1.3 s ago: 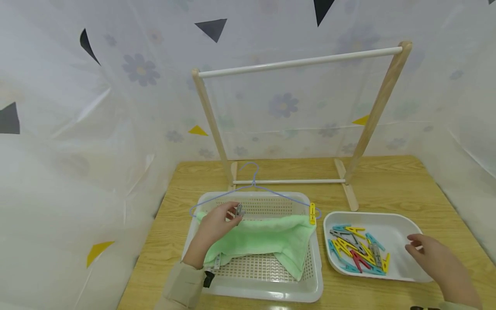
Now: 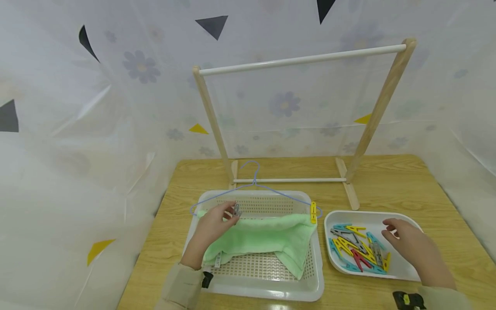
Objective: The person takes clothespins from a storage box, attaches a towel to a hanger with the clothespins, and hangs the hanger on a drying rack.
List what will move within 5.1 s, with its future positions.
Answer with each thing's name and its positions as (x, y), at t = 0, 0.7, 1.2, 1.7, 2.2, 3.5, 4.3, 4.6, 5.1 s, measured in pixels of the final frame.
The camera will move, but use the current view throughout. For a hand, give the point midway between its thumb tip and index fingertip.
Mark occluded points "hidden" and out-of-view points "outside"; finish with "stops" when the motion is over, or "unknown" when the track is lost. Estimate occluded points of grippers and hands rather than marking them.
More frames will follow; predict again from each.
gray clothespin: (236, 208) (233, 209) (233, 208) (230, 209) (227, 209) (224, 210) stops
left hand: (241, 210) (239, 210) (237, 210) (234, 211) (232, 211) (228, 211) (227, 211) stops
right hand: (386, 230) (377, 224) (370, 219) (361, 216) (355, 214) (334, 208) (321, 205) (317, 204) (309, 202)

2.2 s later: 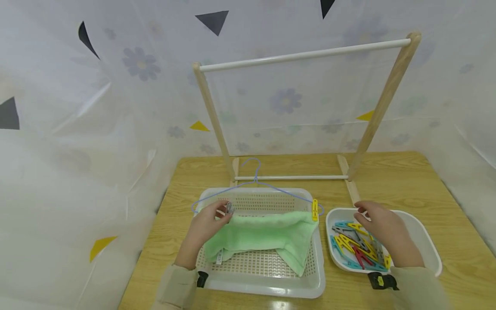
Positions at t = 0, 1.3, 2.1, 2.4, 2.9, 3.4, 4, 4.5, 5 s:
gray clothespin: (229, 207) (226, 208) (223, 206) (222, 207) (222, 207) (221, 207) (218, 208) (216, 208) (213, 208)
left hand: (233, 209) (229, 209) (228, 209) (227, 208) (225, 209) (224, 209) (222, 209) (220, 209) (217, 210)
right hand: (357, 212) (335, 206) (323, 203) (318, 202) (311, 200) (302, 199) (295, 198) (293, 197) (290, 196)

